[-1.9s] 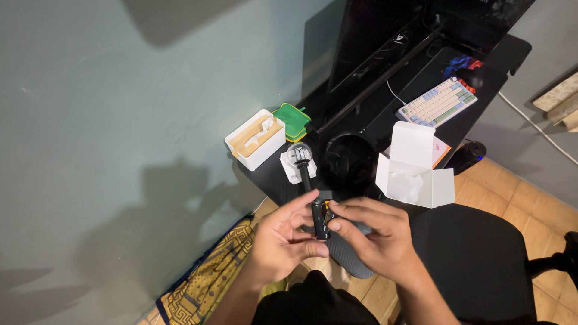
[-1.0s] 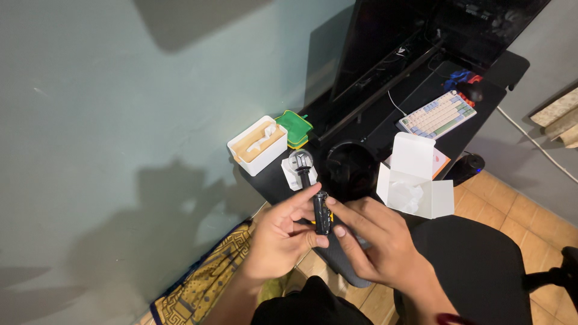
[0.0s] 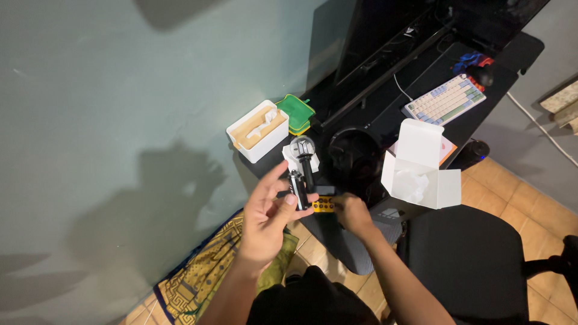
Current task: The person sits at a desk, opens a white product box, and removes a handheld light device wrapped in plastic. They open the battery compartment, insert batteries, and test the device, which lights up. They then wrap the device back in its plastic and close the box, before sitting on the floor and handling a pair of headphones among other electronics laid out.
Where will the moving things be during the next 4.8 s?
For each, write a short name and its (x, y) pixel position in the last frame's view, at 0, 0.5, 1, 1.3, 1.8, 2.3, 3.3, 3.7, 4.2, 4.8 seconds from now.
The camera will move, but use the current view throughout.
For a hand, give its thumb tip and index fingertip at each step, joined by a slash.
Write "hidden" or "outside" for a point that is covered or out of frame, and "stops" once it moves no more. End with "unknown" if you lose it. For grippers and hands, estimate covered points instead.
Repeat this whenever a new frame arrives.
black cylindrical battery holder: (299, 190) (305, 193) (310, 198) (310, 199) (314, 200) (317, 199) (316, 200) (307, 198) (293, 198) (297, 201)
small black battery: hidden hidden hidden (357, 183) (321, 204) (321, 198) (316, 200) (306, 198) (290, 199) hidden
left hand: (292, 198)/(289, 169) (312, 218)/(298, 172) (318, 226)/(305, 177) (320, 224)/(305, 178) (325, 227)/(311, 178) (324, 227)/(313, 177) (313, 220)/(311, 179) (309, 214)/(303, 179) (297, 219)/(286, 178) (300, 214)/(293, 182)
right hand: (336, 206)/(332, 199) (335, 213)/(337, 209) (348, 201)/(349, 194) (367, 184)/(365, 175) (328, 222)/(337, 215) (330, 224)/(330, 212) (342, 221)/(336, 188) (346, 203)/(343, 191) (321, 211)/(323, 206) (334, 199)/(332, 192)

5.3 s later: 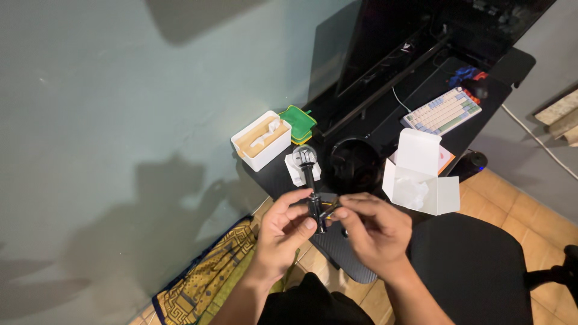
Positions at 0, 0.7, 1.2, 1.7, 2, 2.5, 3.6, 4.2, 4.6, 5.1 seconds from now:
black cylindrical battery holder: (317, 212) (316, 215) (309, 204) (303, 209) (303, 206) (316, 210) (333, 227) (341, 222) (354, 227) (382, 231)
black handle end cap: (346, 233) (346, 233) (346, 233) (350, 233) (357, 234) (358, 222) (363, 232) (374, 226) (374, 234) (383, 243)
left hand: (313, 222)/(313, 193) (315, 222)/(314, 193) (309, 210)/(306, 186) (303, 208)/(302, 190) (301, 208)/(302, 188) (322, 221)/(319, 196) (337, 236)/(339, 221) (333, 224)/(340, 211) (351, 235)/(353, 207) (307, 195)/(314, 182)
right hand: (341, 210)/(345, 202) (323, 229)/(322, 205) (354, 222)/(356, 192) (346, 240)/(351, 223) (351, 234)/(352, 229) (356, 227)/(343, 218) (348, 238)/(354, 227) (365, 239)/(374, 210) (360, 237)/(362, 220) (389, 234)/(377, 229)

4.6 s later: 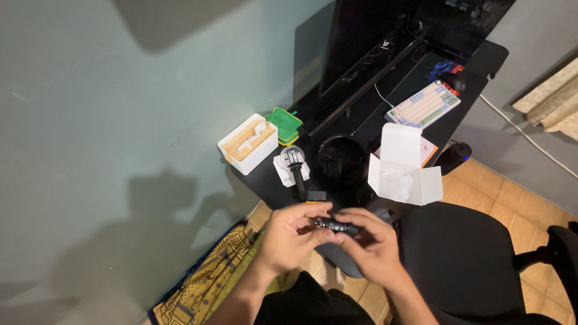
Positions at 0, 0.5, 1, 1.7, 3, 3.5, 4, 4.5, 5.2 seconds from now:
light stick with clear globe and black handle: (296, 170) (296, 170) (300, 177) (328, 205) (308, 221) (306, 221) (296, 222) (290, 208) (290, 200)
black cylindrical battery holder: (332, 226) (363, 226) (381, 254) (389, 226) (335, 232) (335, 228) hidden hidden hidden
black handle end cap: (352, 230) (364, 237) (386, 264) (425, 236) (386, 252) (369, 241) (354, 229) (365, 224) (368, 215)
left hand: (330, 234)/(330, 206) (290, 197)/(296, 184) (300, 192)/(306, 187) (335, 217)/(334, 199) (319, 231)/(318, 206) (329, 234)/(318, 203) (330, 241)/(328, 199) (312, 222)/(317, 193) (304, 211)/(323, 183)
right hand: (339, 235)/(340, 218) (369, 229)/(358, 225) (389, 258)/(383, 252) (387, 239)/(404, 228) (348, 268)/(351, 224) (350, 261)/(344, 216) (365, 247)/(361, 220) (372, 231)/(374, 199) (362, 232)/(371, 201)

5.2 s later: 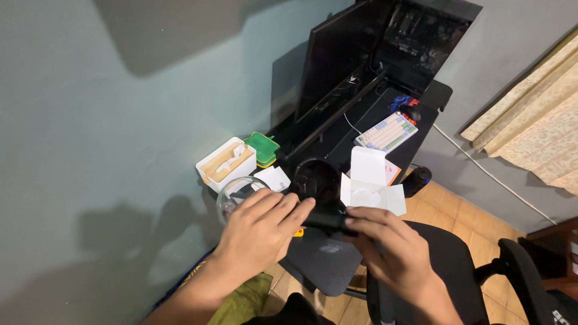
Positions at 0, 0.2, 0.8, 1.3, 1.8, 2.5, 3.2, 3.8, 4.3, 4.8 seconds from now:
light stick with clear globe and black handle: (280, 212) (280, 211) (278, 213) (273, 220) (289, 217) (311, 215) (318, 211) (318, 218) stops
black handle end cap: (350, 225) (352, 224) (347, 231) (338, 237) (345, 247) (329, 283) (319, 283) (314, 288) (316, 286) (314, 283)
left hand: (292, 225)/(309, 197) (292, 225)/(311, 199) (290, 229)/(311, 203) (293, 241)/(301, 214) (295, 231)/(310, 213) (299, 208)/(284, 174) (312, 223)/(282, 170) (313, 235)/(283, 170) stops
right hand: (347, 242)/(353, 212) (348, 235)/(358, 224) (340, 240)/(348, 223) (331, 246)/(338, 220) (326, 250)/(336, 246) (322, 236)/(301, 238) (321, 227)/(305, 218) (322, 236)/(308, 229) stops

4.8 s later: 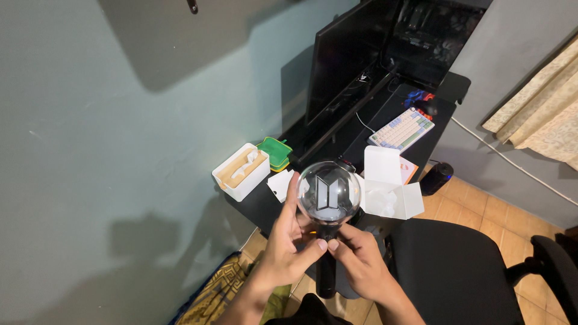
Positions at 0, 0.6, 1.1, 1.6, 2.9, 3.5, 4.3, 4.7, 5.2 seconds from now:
right hand: (332, 241)/(321, 239) (332, 240)/(320, 237) (325, 253)/(313, 229) (324, 255)/(314, 228) (331, 246)/(323, 241) (331, 247)/(321, 238) (329, 244)/(319, 236) (328, 242)/(318, 237) (329, 246)/(317, 235)

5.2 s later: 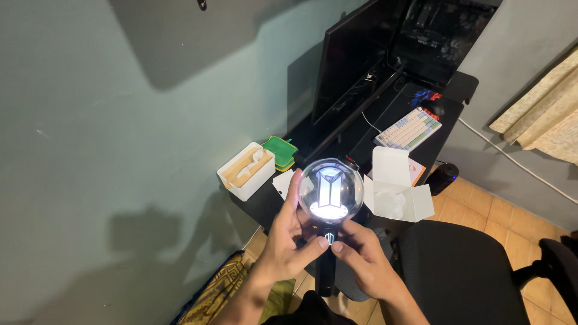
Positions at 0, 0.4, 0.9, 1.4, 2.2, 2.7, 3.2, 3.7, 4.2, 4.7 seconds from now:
light stick with clear globe and black handle: (329, 223) (328, 224) (329, 223) (330, 222) (325, 218) (286, 187) (283, 206) (276, 208) (279, 210) (281, 208)
black handle end cap: (324, 290) (323, 290) (325, 290) (327, 289) (322, 285) (324, 232) (345, 228) (334, 224) (343, 220) (343, 222)
left hand: (322, 240)/(295, 172) (323, 238)/(294, 173) (323, 238)/(296, 173) (325, 235)/(298, 171) (319, 229)/(290, 169) (292, 201)/(243, 174) (306, 219)/(317, 203) (300, 219)/(311, 203) stops
right hand: (335, 245)/(323, 233) (333, 247)/(322, 236) (335, 247)/(325, 235) (336, 244)/(325, 234) (326, 250)/(316, 217) (322, 233)/(316, 212) (340, 235)/(340, 212) (337, 216)/(327, 226) (346, 218)/(339, 213) (333, 234)/(340, 220)

